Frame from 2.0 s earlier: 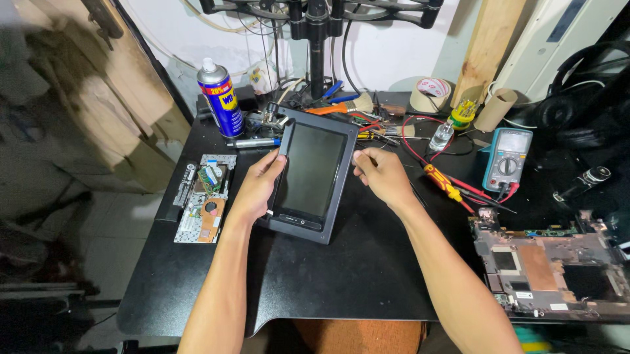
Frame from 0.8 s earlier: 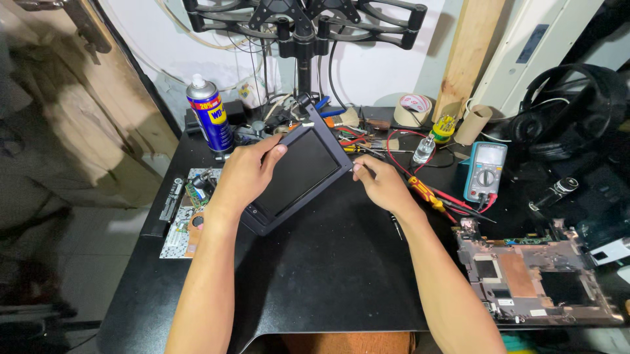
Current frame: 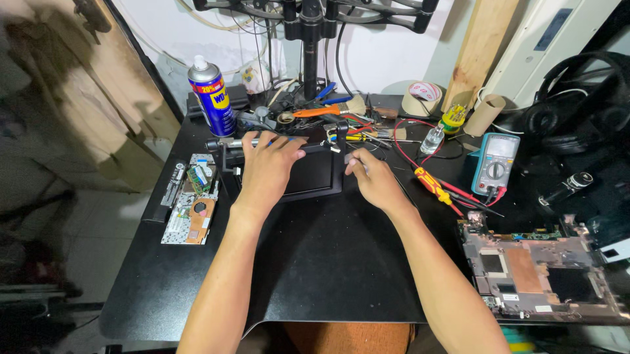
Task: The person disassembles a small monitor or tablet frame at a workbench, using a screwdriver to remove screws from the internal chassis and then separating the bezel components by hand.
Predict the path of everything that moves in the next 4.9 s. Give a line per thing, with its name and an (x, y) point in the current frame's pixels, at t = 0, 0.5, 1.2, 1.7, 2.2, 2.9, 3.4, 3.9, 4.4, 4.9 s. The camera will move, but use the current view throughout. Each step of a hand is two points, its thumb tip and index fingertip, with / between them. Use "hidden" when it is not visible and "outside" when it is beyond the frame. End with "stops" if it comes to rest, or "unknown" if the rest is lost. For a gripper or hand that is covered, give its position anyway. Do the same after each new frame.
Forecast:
small LCD screen assembly with hinges: (293, 174) (291, 162) (293, 166) (296, 170) (298, 177) (300, 179) (298, 180) (297, 180) (298, 171) (305, 166)
black plastic screen bezel: (287, 173) (285, 161) (287, 165) (288, 168) (289, 173) (290, 174) (290, 176) (290, 175) (292, 173) (305, 166)
flat metal pry tool: (352, 160) (356, 158) (352, 157) (353, 161) (356, 159) hidden hidden (363, 151) (359, 157) hidden
left hand: (301, 152)/(305, 141) (295, 146)/(294, 137) (300, 151)/(301, 141) (301, 154)/(303, 141) (313, 170)/(312, 143) (313, 169)/(311, 145) (315, 174)/(314, 148) (314, 170)/(309, 145) (313, 172)/(301, 147) (256, 145)/(245, 142)
right hand: (352, 162)/(350, 159) (355, 158)/(355, 156) (349, 160)/(351, 159) (350, 161)/(352, 166) (353, 156)/(354, 158) (351, 155)/(353, 156) (354, 155)/(358, 156) (359, 150)/(362, 148) (339, 166)/(350, 153) (351, 159)/(360, 144)

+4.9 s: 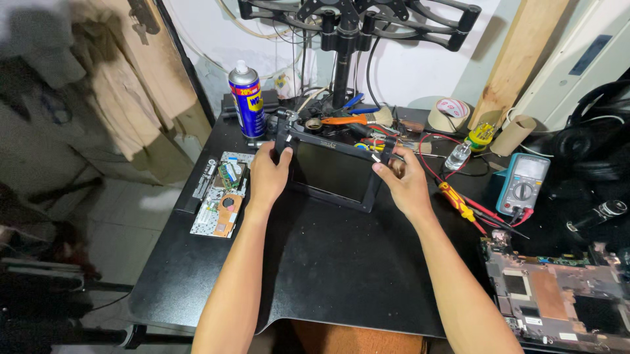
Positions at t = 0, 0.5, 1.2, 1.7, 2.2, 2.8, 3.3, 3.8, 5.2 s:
small LCD screen assembly with hinges: (331, 171) (337, 169) (341, 144) (319, 153) (310, 167) (323, 188) (327, 192) stops
black plastic screen bezel: (331, 171) (337, 169) (341, 144) (319, 153) (310, 167) (323, 188) (327, 192) stops
flat metal pry tool: hidden hidden hidden hidden hidden (370, 182) (371, 174) (372, 174) (381, 201)
left hand: (286, 148)/(275, 143) (290, 149)/(275, 146) (300, 148)/(296, 147) (274, 139)/(276, 143) (270, 144)/(282, 142) (297, 150)/(308, 155) (299, 151)/(304, 156) (299, 151)/(302, 155) (320, 170)/(307, 148)
right hand: (377, 168)/(387, 154) (384, 165)/(394, 152) (389, 159)/(404, 145) (357, 187)/(372, 174) (358, 221)/(350, 190) (368, 177)/(357, 169) (369, 170)/(365, 169) (367, 173)/(364, 172) (366, 182)/(365, 190)

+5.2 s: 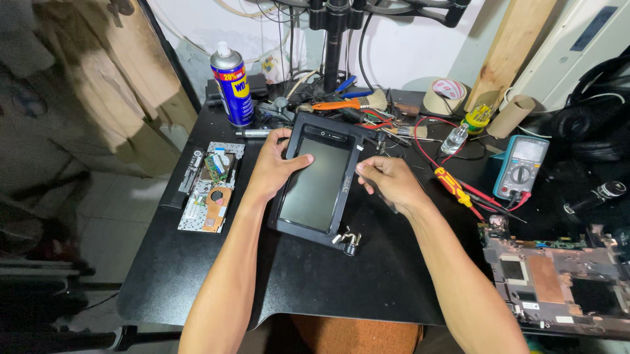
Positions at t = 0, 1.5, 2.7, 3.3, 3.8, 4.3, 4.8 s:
small LCD screen assembly with hinges: (315, 183) (308, 182) (308, 178) (302, 175) (301, 171) stops
black plastic screen bezel: (315, 183) (308, 182) (308, 178) (302, 175) (301, 171) stops
flat metal pry tool: (375, 187) (367, 182) (350, 169) (344, 176) (339, 183) stops
left hand: (312, 157)/(297, 133) (297, 148)/(292, 136) (296, 145)/(285, 134) (292, 142)/(281, 129) (286, 139)/(275, 128) (282, 136)/(269, 126) (281, 134)/(269, 124)
right hand: (360, 168)/(358, 176) (357, 165)/(350, 170) (349, 172)/(348, 183) (342, 175)/(341, 188) (337, 179)/(340, 195) stops

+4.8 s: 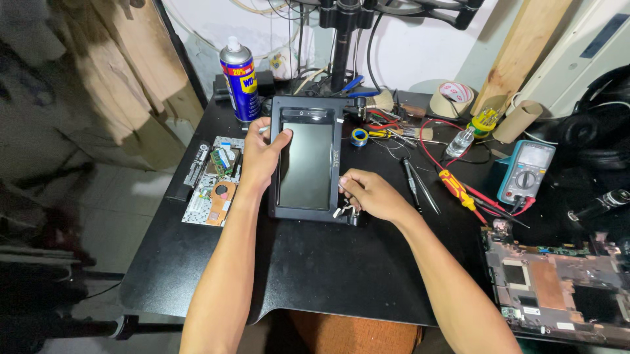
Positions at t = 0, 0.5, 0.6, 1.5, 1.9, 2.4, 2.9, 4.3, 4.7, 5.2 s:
small LCD screen assembly with hinges: (307, 164) (318, 180) (319, 183) (320, 183) (318, 184) (315, 187) (317, 189) (321, 197) (319, 191) (320, 192)
black plastic screen bezel: (307, 164) (317, 181) (318, 183) (319, 183) (317, 184) (314, 187) (316, 189) (320, 197) (318, 192) (319, 192)
flat metal pry tool: (344, 184) (367, 154) (369, 153) (382, 176) (379, 170) (375, 176) (375, 177) (382, 183) (373, 184) (380, 190)
left hand: (288, 130)/(276, 120) (308, 144)/(302, 135) (310, 145)/(304, 135) (310, 146)/(304, 136) (310, 147)/(301, 138) (310, 146)/(296, 142) (310, 151)/(297, 142) (320, 162)/(303, 149) (312, 152)/(299, 148) (315, 154)/(303, 148)
right hand: (342, 180)/(345, 194) (368, 154)/(362, 164) (370, 153)/(364, 163) (375, 159)/(367, 167) (375, 160)/(371, 169) (368, 165)/(363, 173) (367, 165)/(364, 178) (370, 166)/(368, 175) (362, 168)/(358, 180) (365, 167)/(363, 180)

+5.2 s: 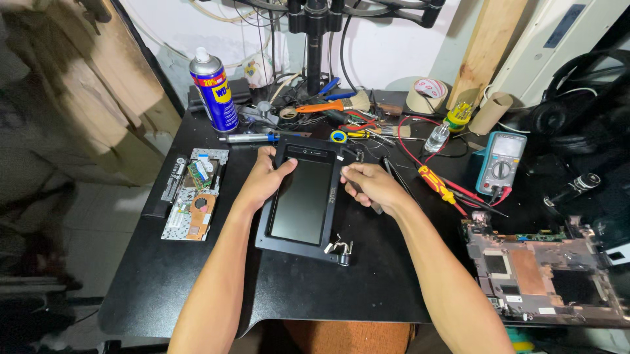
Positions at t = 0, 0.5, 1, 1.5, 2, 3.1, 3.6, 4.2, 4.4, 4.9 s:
small LCD screen assembly with hinges: (301, 198) (308, 192) (334, 189) (328, 191) (324, 196) (300, 219) stops
black plastic screen bezel: (301, 198) (308, 192) (335, 181) (357, 168) (410, 147) (392, 169) (383, 174) (405, 170) (419, 168) (433, 170)
flat metal pry tool: (360, 192) (352, 167) (357, 163) (371, 154) (396, 138) (363, 150) (354, 162) (370, 156) (389, 149) (404, 145)
left hand: (294, 160)/(282, 154) (294, 155)/(278, 151) (297, 156)/(299, 141) (313, 164)/(300, 141) (306, 166)/(300, 156) (311, 197)/(312, 171) (305, 154)/(294, 135) (310, 159)/(314, 152) (338, 180)/(341, 175) (387, 215)/(388, 210)
right hand: (344, 169)/(343, 183) (330, 172)/(346, 169) (353, 170)/(363, 164) (367, 161)/(375, 157) (392, 142)/(387, 145) (356, 154)/(352, 163) (348, 170)/(345, 175) (365, 166)/(360, 166) (383, 156)/(380, 162) (398, 153)/(395, 157)

